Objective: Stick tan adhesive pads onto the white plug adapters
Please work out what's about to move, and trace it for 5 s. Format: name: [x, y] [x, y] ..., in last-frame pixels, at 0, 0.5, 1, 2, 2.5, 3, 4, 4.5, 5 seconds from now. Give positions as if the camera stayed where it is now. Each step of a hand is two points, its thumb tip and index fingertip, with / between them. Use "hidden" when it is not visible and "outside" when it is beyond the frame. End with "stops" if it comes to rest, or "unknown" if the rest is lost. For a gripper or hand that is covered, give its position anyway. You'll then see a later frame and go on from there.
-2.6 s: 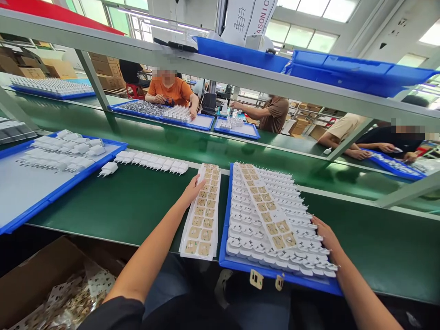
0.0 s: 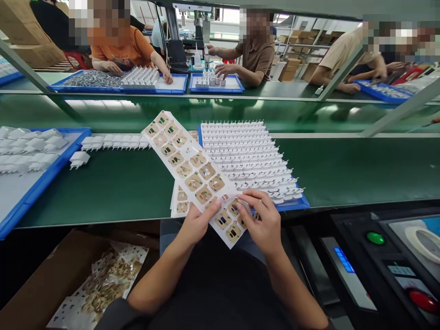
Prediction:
partly used sheet of tan adhesive pads: [197, 174] [229, 159] [226, 154] stops
white plug adapter: hidden hidden [213, 201] [198, 223] [195, 224] [191, 226] stops
tan adhesive pad: [234, 232] [268, 218] [270, 230] [208, 241] [212, 232] [206, 231] [202, 230] [204, 229] [201, 233]
left hand: [219, 200]/[219, 187] [237, 164]/[235, 161] [216, 208]/[213, 196] [206, 236]/[202, 217] [206, 236]/[206, 215] [207, 233]/[203, 219] [205, 232]/[203, 220] [202, 231]/[201, 222] [205, 231]/[199, 226]
right hand: [242, 205]/[237, 197] [277, 213]/[274, 215] [270, 234]/[271, 234] [214, 233]/[215, 234] [217, 224]/[218, 225] [212, 223]/[213, 224] [206, 224]/[209, 222] [197, 235]/[199, 219] [206, 226]/[200, 222]

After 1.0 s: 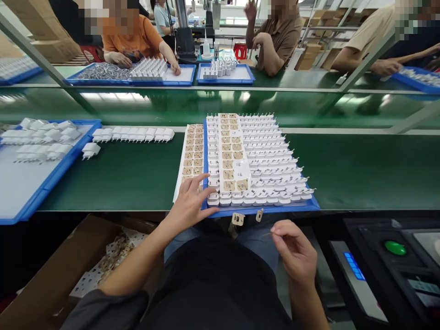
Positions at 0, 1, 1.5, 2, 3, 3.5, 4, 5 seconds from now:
white plug adapter: [213, 198] [199, 221] [196, 222] [193, 224] [191, 224] [192, 221] [190, 223] [169, 211]
tan adhesive pad: [274, 231] [206, 238] [211, 229] [205, 227] [202, 226] [203, 225] [200, 229] hidden
left hand: [218, 204]/[215, 192] [206, 232]/[202, 213] [206, 232]/[206, 211] [207, 229]/[203, 215] [204, 228]/[203, 216] [202, 226]/[200, 218] [205, 228]/[198, 222] [181, 216]/[175, 204]
right hand: [273, 235]/[274, 235] [213, 230]/[214, 232] [217, 221]/[218, 222] [212, 220]/[213, 221] [206, 220]/[209, 219] [196, 231]/[199, 215] [206, 222]/[199, 218] [218, 198]/[214, 196]

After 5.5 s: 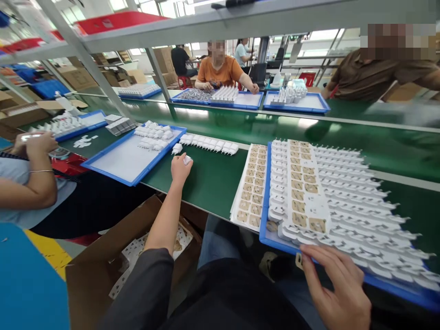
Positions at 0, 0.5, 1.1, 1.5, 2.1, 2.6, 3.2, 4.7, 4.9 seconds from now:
white plug adapter: [187, 160] [185, 150] stops
white plug adapter: hidden hidden hidden hidden hidden [290, 234] [283, 257] [278, 252] [279, 252]
tan adhesive pad: hidden hidden hidden hidden [339, 254] [344, 277] [291, 279] [280, 258] [281, 257]
left hand: [192, 162]/[187, 154] [193, 150]/[188, 146] [292, 219]/[293, 219] [311, 219]/[321, 214] [310, 212]/[320, 210] [291, 243]/[289, 230] [282, 271]/[277, 246] [280, 263]/[282, 247] [279, 261]/[281, 246]
right hand: [306, 256]/[303, 252] [322, 264]/[318, 257] [329, 226]/[332, 217] [321, 224]/[319, 222] [350, 249]/[345, 248] [349, 278]/[350, 280] [297, 283]/[304, 285] [288, 255]/[294, 255] [286, 255]/[292, 255]

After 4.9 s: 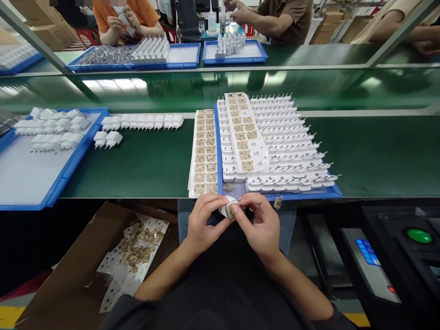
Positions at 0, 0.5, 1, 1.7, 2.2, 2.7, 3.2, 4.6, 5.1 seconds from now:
partly used sheet of tan adhesive pads: [245, 131] [245, 131] [245, 131] [245, 131] [245, 131] [245, 131] [245, 131] [244, 130] [236, 129]
white plug adapter: [229, 207] [228, 206] [227, 206] [136, 151] [137, 138] [119, 153] [131, 145] [121, 134] [121, 134]
left hand: [232, 214]/[229, 202] [232, 214]/[226, 209] [229, 215]/[222, 203] [147, 152]/[141, 148] [152, 148]/[140, 134] [153, 164]/[133, 148] [144, 147]/[136, 141] [243, 166]/[244, 154] [242, 165]/[247, 154]
right hand: [235, 207]/[239, 205] [235, 204]/[233, 202] [235, 207]/[232, 206] [244, 187]/[242, 184] [250, 190]/[248, 186] [248, 193]/[246, 189] [247, 196]/[246, 190] [250, 165]/[251, 159] [253, 159]/[250, 160]

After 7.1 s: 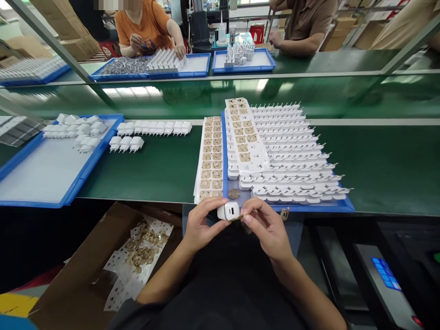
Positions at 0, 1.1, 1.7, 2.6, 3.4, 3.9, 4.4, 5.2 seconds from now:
white plug adapter: [229, 211] [205, 199] [206, 205] [213, 209] [212, 211] [215, 212] [212, 207] [146, 154]
tan adhesive pad: [237, 219] [214, 207] [211, 211] [215, 215] [216, 219] [218, 218] [215, 212] hidden
left hand: [227, 220]/[227, 202] [213, 214]/[209, 197] [211, 216]/[202, 203] [216, 219]/[207, 211] [215, 220]/[211, 217] [216, 221]/[211, 216] [214, 219]/[207, 207] [152, 154]/[147, 148]
right hand: [245, 215]/[244, 218] [221, 200]/[222, 200] [225, 195]/[224, 191] [221, 205]/[217, 202] [217, 208]/[216, 207] [220, 207]/[217, 207] [223, 214]/[219, 215] [250, 192]/[247, 189]

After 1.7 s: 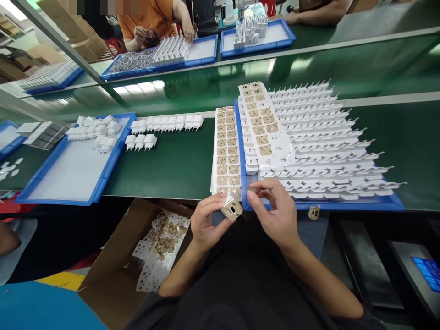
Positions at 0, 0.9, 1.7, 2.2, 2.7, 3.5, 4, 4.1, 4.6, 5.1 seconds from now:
white plug adapter: [231, 208] [241, 214] [241, 217] [244, 218] [240, 211] [160, 152] [154, 136] [156, 138] [162, 139] [162, 139]
tan adhesive pad: [232, 211] [239, 216] [240, 221] [242, 220] [238, 213] hidden hidden hidden hidden hidden
left hand: [232, 216]/[223, 203] [238, 220]/[230, 212] [237, 220]/[234, 219] [238, 221]/[235, 217] [236, 219]/[229, 207] [166, 152]/[161, 146] [160, 136]/[152, 132] [165, 136]/[157, 130] [259, 191]/[259, 189] [283, 199]/[285, 185]
right hand: [248, 195]/[247, 190] [244, 205]/[241, 202] [241, 209]/[240, 209] [243, 208]/[242, 208] [248, 216]/[244, 217] [276, 190]/[273, 187] [294, 195]/[289, 192] [305, 192]/[299, 187] [306, 223]/[301, 222] [295, 217]/[289, 216]

